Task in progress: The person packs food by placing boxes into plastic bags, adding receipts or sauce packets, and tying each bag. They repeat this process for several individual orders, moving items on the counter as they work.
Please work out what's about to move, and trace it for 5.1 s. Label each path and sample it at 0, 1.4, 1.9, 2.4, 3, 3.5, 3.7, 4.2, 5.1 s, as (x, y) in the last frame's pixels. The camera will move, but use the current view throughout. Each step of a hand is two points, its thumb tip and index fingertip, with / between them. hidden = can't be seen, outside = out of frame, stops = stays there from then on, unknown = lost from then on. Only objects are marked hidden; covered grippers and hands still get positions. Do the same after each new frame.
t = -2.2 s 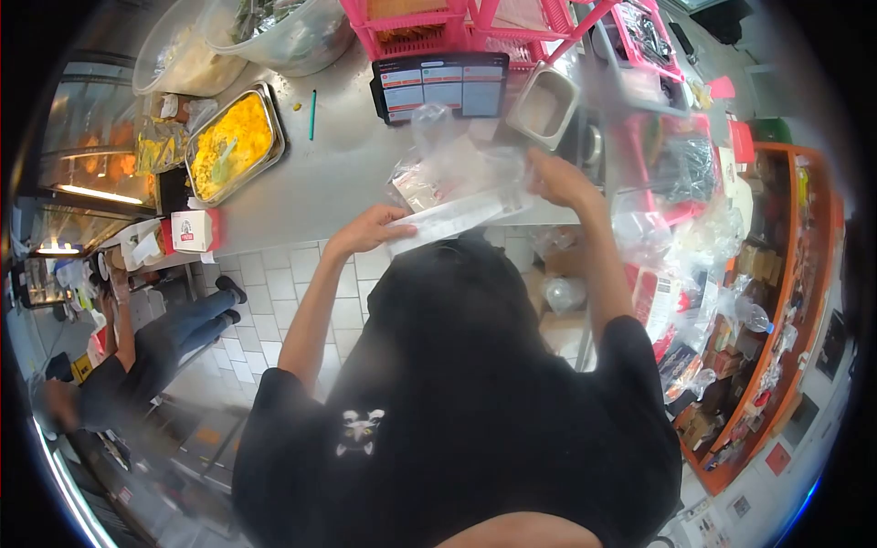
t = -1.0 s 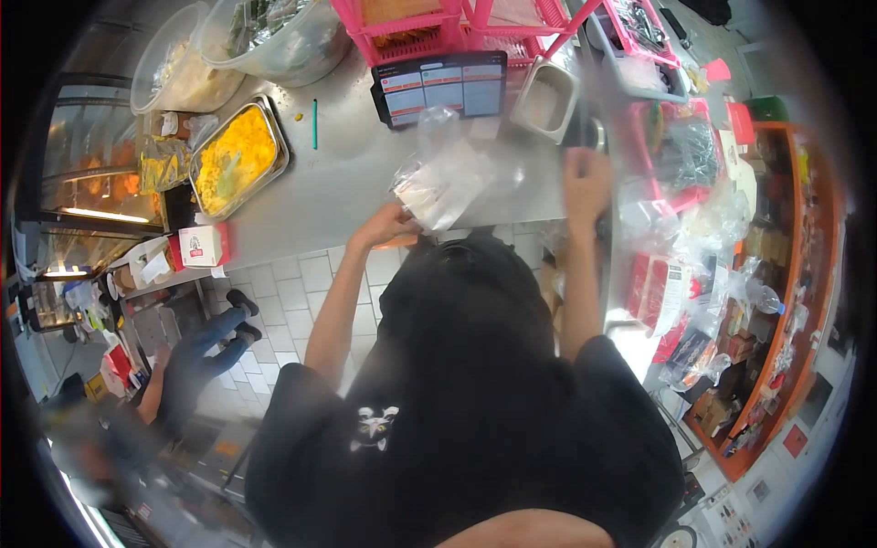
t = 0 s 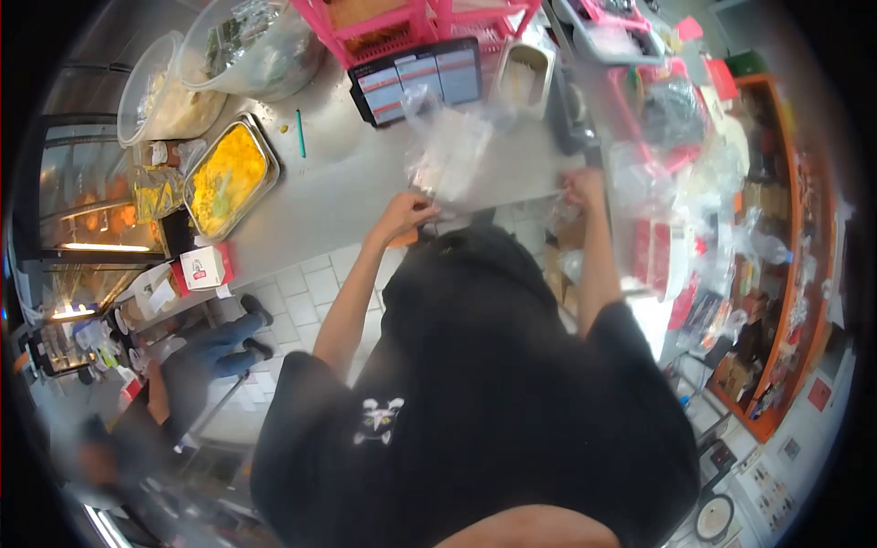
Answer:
food box in a tied clear plastic bag: (449, 153) (488, 147) stops
long white paper receipt: (462, 162) (506, 139) stops
white and red food box: (206, 267) (206, 267) (206, 267) (200, 266) (342, 181) (341, 151) (347, 153) (344, 146) (344, 160)
white paper receipt strip: (223, 290) (223, 290) (223, 290) (217, 298) (315, 189) (342, 207) (359, 212) stops
left hand: (438, 209)/(426, 214) (477, 186)/(468, 185) (237, 287)/(237, 288) (224, 292)/(219, 293) (320, 229)/(315, 203) (342, 232)/(338, 223) (332, 201)/(315, 186) (341, 184)/(337, 162) (343, 190)/(330, 171)
right hand: (564, 176)/(563, 180) (578, 204)/(577, 208) (421, 245)/(426, 234) (211, 288)/(186, 262) (336, 216)/(323, 168) (370, 195)/(368, 166) (561, 246)/(565, 247) (589, 129)/(588, 131) (399, 207)/(406, 203)

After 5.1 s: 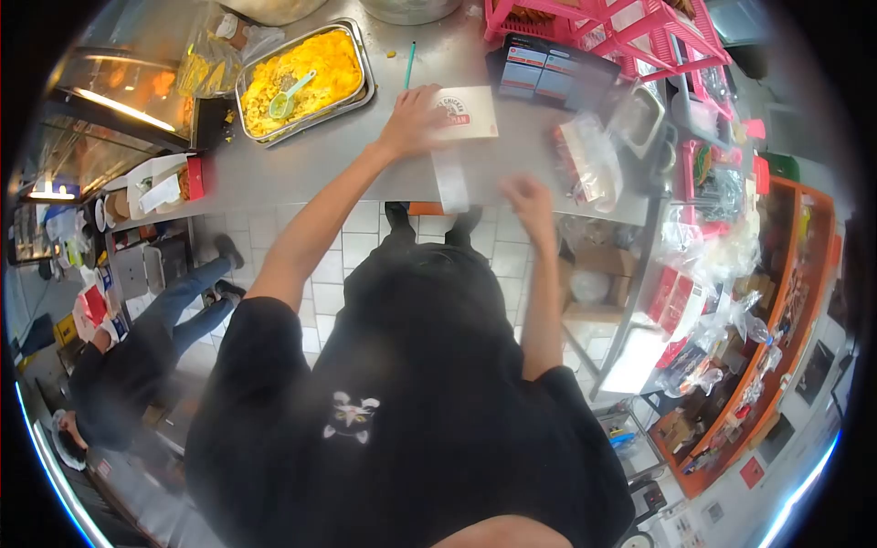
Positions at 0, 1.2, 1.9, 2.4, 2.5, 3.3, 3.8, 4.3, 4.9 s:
white and red food box: (455, 114) (448, 109) (441, 99) (434, 95) stops
empty clear plastic bag: hidden hidden (627, 355) (661, 374) (670, 372) (572, 241) (531, 215) (531, 231) (548, 238)
left hand: (449, 143)/(443, 119) (465, 138)/(455, 95) (477, 144)/(460, 108) (584, 261)/(594, 233) (612, 309)/(634, 271) (536, 239)/(533, 248) (502, 225)/(498, 221) (526, 220)/(535, 207) (553, 238)/(563, 207)
right hand: (507, 184)/(510, 182) (590, 294)/(591, 293) (621, 367)/(621, 368) (687, 392)/(682, 386) (700, 390)/(691, 381) (647, 270)/(653, 261) (600, 248)/(604, 254) (576, 249)/(586, 235) (619, 265)/(628, 259)

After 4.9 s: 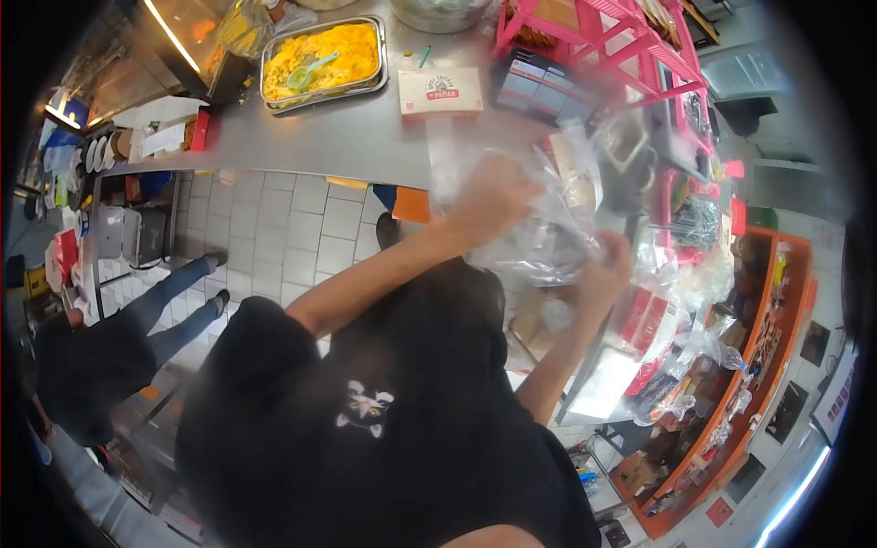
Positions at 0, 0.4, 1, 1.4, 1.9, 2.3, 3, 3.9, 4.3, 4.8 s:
empty clear plastic bag: (532, 219) (653, 176) (496, 253) (520, 169) stops
teal pen: (425, 56) (425, 56) (425, 56) (425, 56) (425, 56) (432, 59) (432, 27) (455, 158) (450, 141) (442, 117)
left hand: (539, 208)/(550, 173) (568, 129)/(572, 102) (399, 199)/(408, 213) (487, 141)/(479, 118) (430, 116)/(444, 76) (423, 118)/(442, 80) (435, 112)/(442, 88) (433, 113)/(442, 81) (441, 115)/(448, 77) (434, 112)/(446, 69)
right hand: (600, 245)/(609, 239) (686, 251)/(711, 240) (588, 293)/(577, 272) (492, 148)/(494, 135) (458, 84)/(455, 81) (442, 55)/(433, 53) (456, 45)/(453, 35) (448, 171)/(445, 162) (457, 122)/(451, 109) (450, 115)/(432, 102)

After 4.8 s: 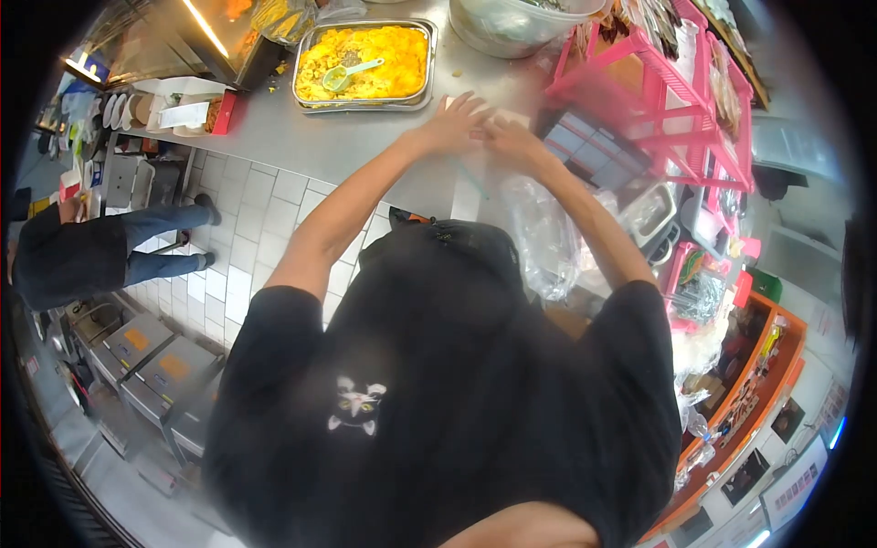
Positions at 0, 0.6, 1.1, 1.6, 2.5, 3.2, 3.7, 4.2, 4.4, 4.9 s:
empty clear plastic bag: (541, 236) (541, 236) (541, 236) (541, 236) (541, 236) (542, 224) (525, 206) (531, 205) (528, 205) (542, 211)
left hand: (473, 147)/(495, 105) (489, 114)/(498, 101) (449, 114)/(448, 118) (462, 131)/(451, 108) (487, 154)/(503, 119) (488, 163)/(511, 130) (494, 211)/(535, 185) (492, 225)/(525, 188) (495, 231)/(533, 193) (503, 207)/(521, 185)
right hand: (488, 156)/(473, 139) (529, 126)/(532, 110) (524, 133)/(521, 133) (519, 140)/(531, 128) (503, 162)/(514, 138) (525, 232)/(536, 229) (535, 230)/(549, 210) (537, 224)/(538, 204) (522, 242)/(522, 221) (523, 233)/(541, 209)

